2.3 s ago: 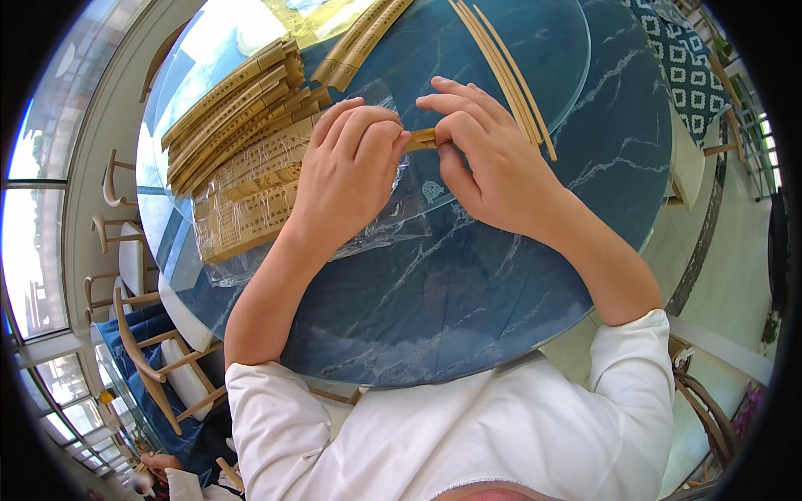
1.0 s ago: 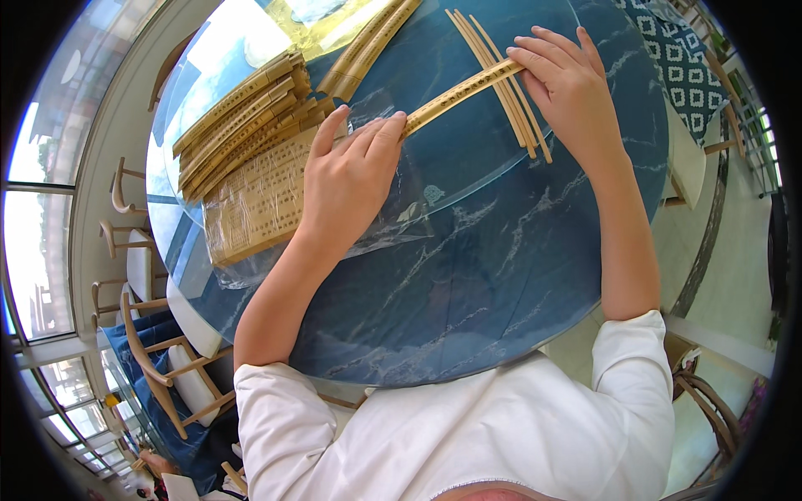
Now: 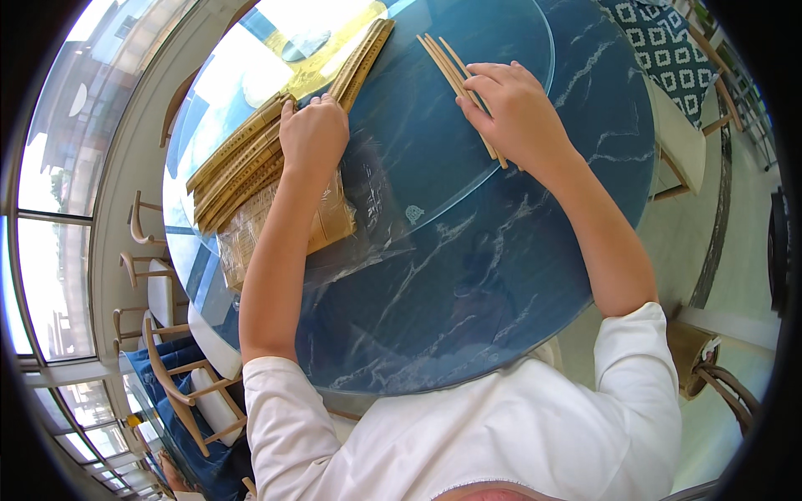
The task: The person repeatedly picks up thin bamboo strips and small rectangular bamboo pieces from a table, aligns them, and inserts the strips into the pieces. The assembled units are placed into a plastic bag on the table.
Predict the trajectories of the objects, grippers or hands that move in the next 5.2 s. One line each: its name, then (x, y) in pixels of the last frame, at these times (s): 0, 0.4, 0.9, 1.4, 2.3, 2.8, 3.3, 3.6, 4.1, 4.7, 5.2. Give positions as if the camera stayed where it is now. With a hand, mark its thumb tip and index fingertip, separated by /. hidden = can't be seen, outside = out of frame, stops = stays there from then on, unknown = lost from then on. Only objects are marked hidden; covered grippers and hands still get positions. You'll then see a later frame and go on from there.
printed tan paper sleeve: (355, 65) (340, 84) (340, 84) (340, 84) hidden hidden hidden hidden hidden hidden hidden
printed tan paper sleeve: hidden hidden hidden hidden hidden hidden hidden hidden (294, 126) (344, 122) (289, 230)
clear plastic bag of paper sleeves: (323, 219) (323, 219) (318, 222) (317, 226) (315, 224) (316, 222) (315, 222) (314, 223) (307, 224) (277, 215) (277, 215)
left hand: (330, 107)/(323, 101) (302, 177)/(297, 164) (299, 191)/(298, 177) (292, 193)/(289, 178) (290, 196)/(286, 180) (289, 197)/(287, 181) (289, 197)/(287, 181) (291, 197)/(289, 182) (304, 194)/(292, 162) (313, 195)/(315, 159) (407, 174)/(408, 153)
right hand: (463, 96)/(471, 86) (424, 150)/(420, 141) (350, 190)/(329, 171) (334, 169)/(337, 155) (338, 188)/(342, 177) (333, 163)/(344, 152) (336, 163)/(342, 153) (342, 160)/(341, 158) outside (416, 82)/(402, 66) (423, 155)/(423, 143)

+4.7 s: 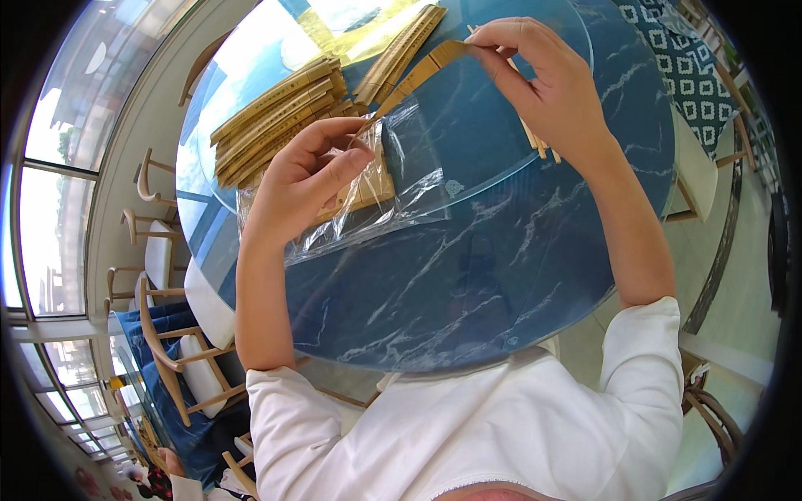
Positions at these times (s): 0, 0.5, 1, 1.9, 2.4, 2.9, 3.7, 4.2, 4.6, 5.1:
printed tan paper sleeve: (403, 86) (323, 189) (426, 127) (394, 114) (402, 124) (408, 129) (421, 137) (326, 163) (312, 156) (316, 153)
thin bamboo strip: hidden (512, 65) (513, 75) (525, 70) (528, 81) (533, 84) (549, 94) (554, 94) (552, 96) (544, 101)
left hand: (360, 154)/(361, 121) (448, 151)/(450, 131) (432, 133)/(433, 115) (399, 121)/(420, 99) (425, 128)/(434, 121) (430, 137)/(441, 133) (432, 144)/(442, 122) (422, 137)/(442, 121) (414, 138)/(433, 148) (423, 146)/(454, 166)
right hand: (479, 63)/(470, 45) (468, 134)/(470, 122) (511, 117)/(530, 115) (603, 59)/(585, 47) (644, 65)/(615, 53) (649, 68)/(621, 57) (661, 77)/(625, 72) (661, 76)/(628, 69) (662, 76)/(630, 68) (655, 57)/(629, 53)

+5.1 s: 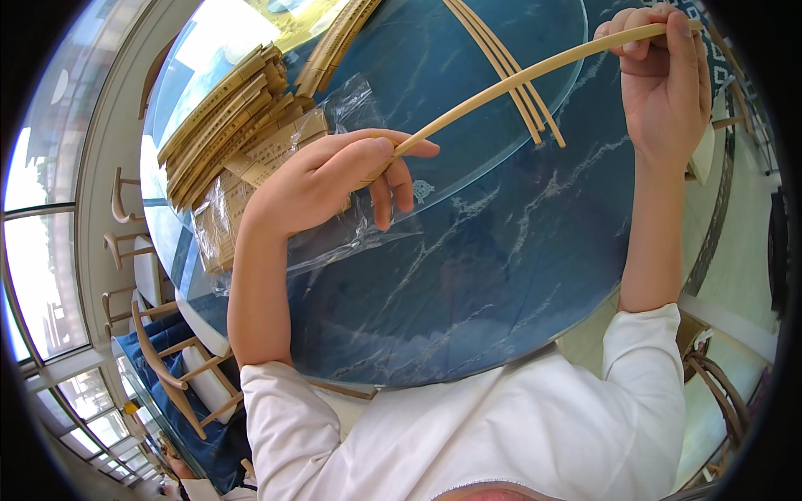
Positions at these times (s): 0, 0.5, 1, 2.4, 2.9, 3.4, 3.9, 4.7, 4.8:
printed tan paper sleeve: (253, 172) (253, 172) (264, 179) (348, 102) (392, 113) (389, 111) (386, 106) (362, 91) (359, 90)
thin bamboo strip: (539, 69) (525, 71) (502, 77) (443, 53) (450, 87) (439, 90) hidden hidden hidden
thin bamboo strip: hidden hidden hidden hidden hidden hidden (493, 44) (473, 17) outside
left hand: (383, 142)/(427, 157) (383, 175)/(434, 149) (390, 176)/(438, 150) (356, 113)/(338, 104) (382, 127)/(369, 123) (380, 125)/(364, 123) (376, 119)/(366, 113) (346, 96)/(339, 95) (343, 94)/(337, 94)
right hand: (684, 25)/(652, 14) (662, 9)/(632, 4) outside/(581, 11) (539, 18)/(510, 21) (471, 76)/(461, 89) (461, 103)/(445, 84) (503, 86)/(522, 85) (545, 37)/(551, 48) (575, 15)/(566, 20)

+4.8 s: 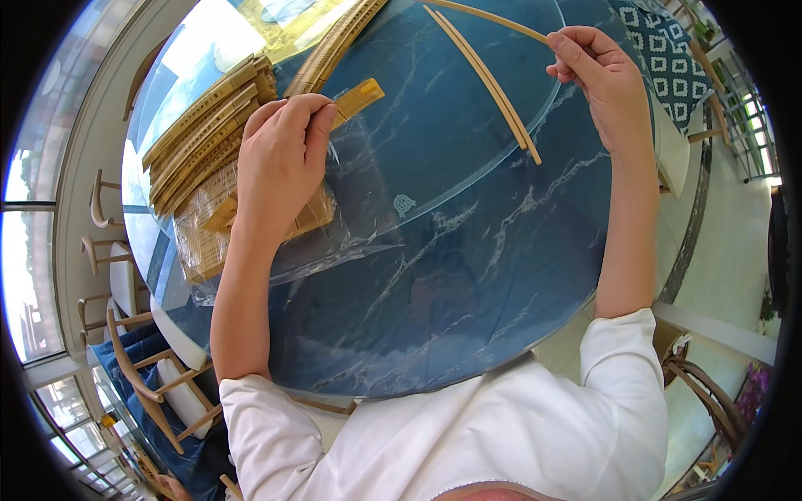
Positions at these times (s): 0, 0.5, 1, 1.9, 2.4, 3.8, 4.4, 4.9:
printed tan paper sleeve: (347, 105) (348, 111) (355, 118) (372, 123) (359, 115) (373, 126) (332, 24) (320, 58)
thin bamboo strip: (504, 21) (509, 37) (500, 48) (441, 88) (425, 77) (400, 106) hidden hidden
left hand: (332, 109)/(325, 108) (332, 112)/(324, 111) (338, 118)/(332, 116) (351, 126)/(345, 122) (339, 119)/(334, 119) (351, 133)/(345, 131) (321, 51)/(316, 36) (267, 163)/(266, 145)
right hand: (557, 40)/(548, 44) (624, 24)/(604, 25) (593, 20)/(575, 27) (495, 57)/(469, 70) (516, 46)/(503, 45) (419, 158)/(395, 106) (499, 55)/(498, 49) (413, 174)/(402, 164)

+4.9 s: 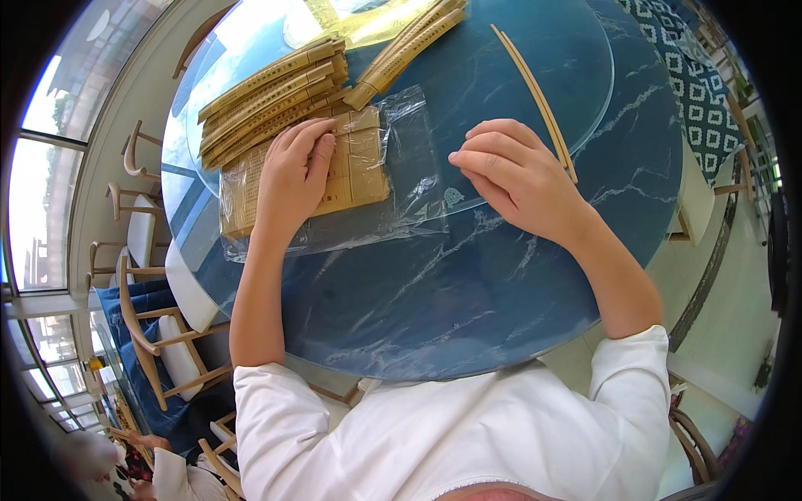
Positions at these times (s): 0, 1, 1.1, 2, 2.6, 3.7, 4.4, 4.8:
printed tan paper sleeve: hidden hidden hidden (379, 74) (426, 84) (341, 121) (350, 114) (353, 113)
thin bamboo strip: hidden hidden hidden hidden (545, 102) (537, 92) (619, 62) (599, 80)
clear plastic bag of paper sleeves: (338, 175) (335, 190) (336, 191) (320, 190) (321, 160) stops
left hand: (332, 135)/(332, 120) (328, 133)/(331, 123) (328, 133)/(331, 123) (339, 135)/(338, 110) (332, 112)/(339, 92) (429, 97)/(439, 98) (441, 111)/(448, 112) (444, 117)/(447, 119)
right hand: (467, 171)/(460, 160) (381, 192)/(381, 165) (382, 181)/(383, 153) (436, 53)/(445, 60) (533, 78)/(524, 77) (529, 118)/(544, 122) (676, 94)/(633, 67) (684, 91)/(645, 76)

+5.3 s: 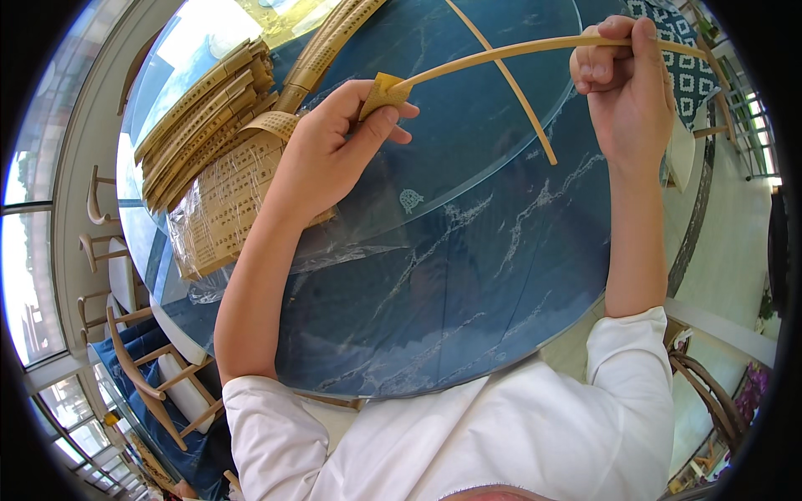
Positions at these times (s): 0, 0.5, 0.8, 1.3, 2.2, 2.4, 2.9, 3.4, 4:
printed tan paper sleeve: (281, 121) (282, 119) (282, 120) (281, 119) (279, 123) (278, 126) (266, 137) (266, 135) (275, 128)
thin bamboo strip: (558, 43) (563, 45) (562, 46) (563, 47) (572, 58) (571, 62) (559, 64) (548, 63) (537, 69)
left hand: (391, 112)/(399, 95) (393, 112)/(398, 111) (393, 113)/(400, 105) (392, 114)/(398, 108) (398, 115)/(410, 105) (399, 120)/(414, 113) (414, 140)/(435, 115) (412, 138)/(431, 113) (421, 146)/(442, 117)
right hand: (653, 36)/(604, 30) (657, 39)/(607, 33) (663, 34)/(612, 40) (666, 33)/(611, 37) (672, 38)/(615, 49) (673, 35)/(620, 49) (667, 26)/(626, 42) (662, 22)/(628, 38) (648, 16)/(619, 37)

